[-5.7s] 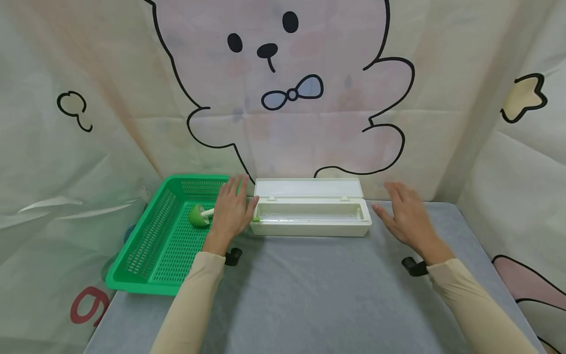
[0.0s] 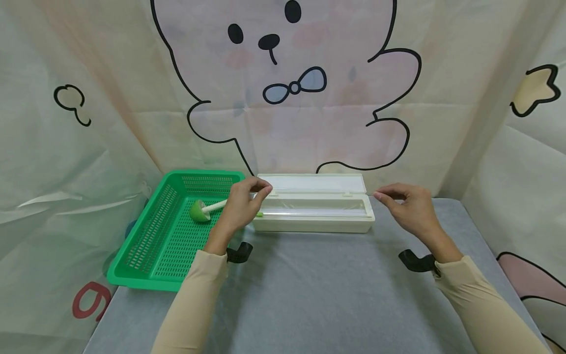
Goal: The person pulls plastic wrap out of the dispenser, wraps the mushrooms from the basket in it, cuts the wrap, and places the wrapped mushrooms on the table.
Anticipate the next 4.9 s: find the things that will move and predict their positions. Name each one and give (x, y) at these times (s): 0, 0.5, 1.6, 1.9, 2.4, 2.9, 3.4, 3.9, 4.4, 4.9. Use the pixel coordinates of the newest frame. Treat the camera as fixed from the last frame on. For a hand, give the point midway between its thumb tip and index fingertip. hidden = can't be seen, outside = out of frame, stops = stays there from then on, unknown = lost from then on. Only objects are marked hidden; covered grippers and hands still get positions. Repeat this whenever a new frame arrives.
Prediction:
clear plastic wrap: (320, 201) (319, 200) (320, 198) (320, 197) (322, 196) (321, 196) (322, 196) (322, 199) (319, 215) (319, 249)
left hand: (275, 189) (274, 187) (271, 183) (271, 182) (269, 181) (267, 181) (266, 181) (265, 185) (266, 210) (273, 261)
right hand: (380, 194) (383, 192) (389, 189) (390, 188) (393, 188) (396, 187) (398, 187) (402, 192) (393, 217) (378, 261)

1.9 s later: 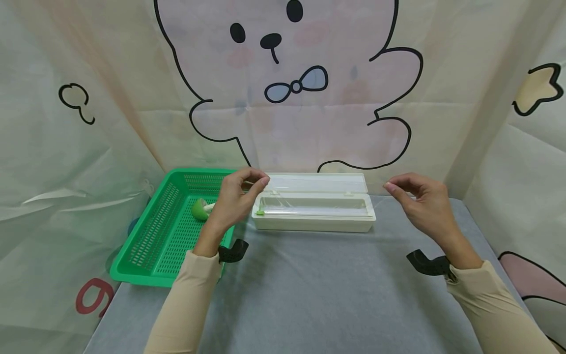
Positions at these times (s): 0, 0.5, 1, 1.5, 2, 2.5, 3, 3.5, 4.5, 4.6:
clear plastic wrap: (321, 196) (322, 194) (322, 194) (323, 194) (323, 197) (320, 214) (319, 247) (317, 254) (317, 269) (317, 269)
left hand: (272, 180) (271, 180) (268, 179) (267, 179) (266, 183) (267, 209) (274, 259) (277, 287) (286, 290) (288, 281)
right hand: (391, 187) (394, 186) (396, 185) (399, 185) (403, 191) (394, 216) (379, 260) (366, 295) (358, 291) (357, 287)

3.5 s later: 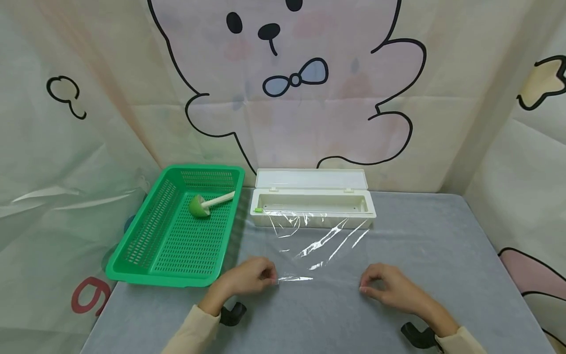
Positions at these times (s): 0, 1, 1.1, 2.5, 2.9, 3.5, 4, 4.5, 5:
clear plastic wrap: (317, 252) (317, 266) (317, 267) (311, 263) stops
left hand: (277, 285) (285, 288) (287, 279) (278, 245) (239, 209) (203, 188) (201, 192) (202, 199) (200, 201)
right hand: (366, 293) (359, 289) (357, 285) (357, 270) unknown

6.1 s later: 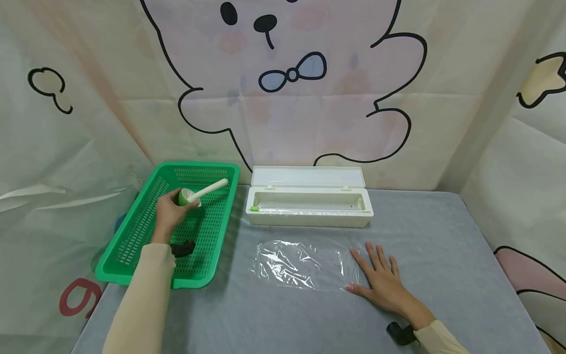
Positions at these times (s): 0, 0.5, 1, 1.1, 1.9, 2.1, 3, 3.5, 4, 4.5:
green-capped toy mushroom: (196, 195) (193, 184) (200, 180) (203, 179) (249, 183) (270, 197) (306, 238) (306, 251) stops
left hand: (190, 196) (186, 184) (193, 180) (197, 179) (243, 185) (263, 196) (300, 237) (303, 249) stops

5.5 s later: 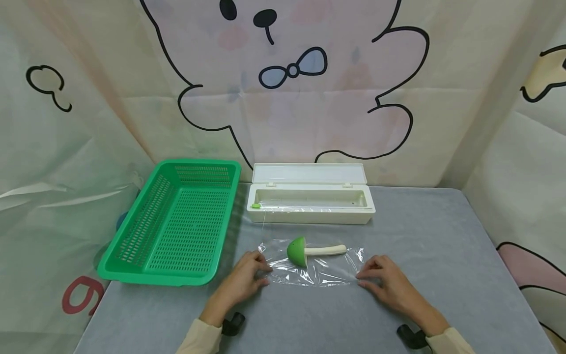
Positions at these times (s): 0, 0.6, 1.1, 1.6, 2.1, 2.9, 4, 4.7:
green-capped toy mushroom: (310, 252) (309, 248) (310, 235) (311, 229) (311, 230) (311, 232) (315, 212) (316, 206)
clear plastic wrap: (314, 263) (316, 256) (317, 238) (317, 228) (316, 230) (316, 232) (317, 212) (319, 207)
left hand: (274, 277) (271, 268) (271, 244) (276, 219) (279, 222) (281, 226) (276, 204) (276, 195)
right hand: (363, 284) (368, 276) (370, 252) (366, 226) (360, 226) (356, 227) (363, 207) (368, 199)

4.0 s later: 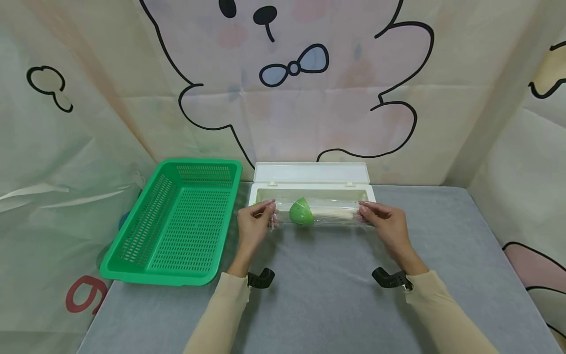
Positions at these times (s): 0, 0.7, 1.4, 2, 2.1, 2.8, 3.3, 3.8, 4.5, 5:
green-capped toy mushroom: (317, 211) (318, 205) (316, 202) (317, 200) (317, 200) (317, 199) (317, 200) (316, 217) (312, 247) (310, 265)
clear plastic wrap: (318, 212) (320, 207) (319, 203) (320, 200) (320, 200) (321, 199) (321, 199) (320, 216) (317, 242) (314, 255)
left hand: (277, 203) (277, 195) (275, 192) (275, 189) (275, 189) (273, 187) (272, 188) (272, 202) (273, 232) (275, 253)
right hand: (366, 207) (370, 199) (372, 194) (375, 194) (376, 193) (378, 193) (379, 193) (376, 208) (366, 240) (359, 260)

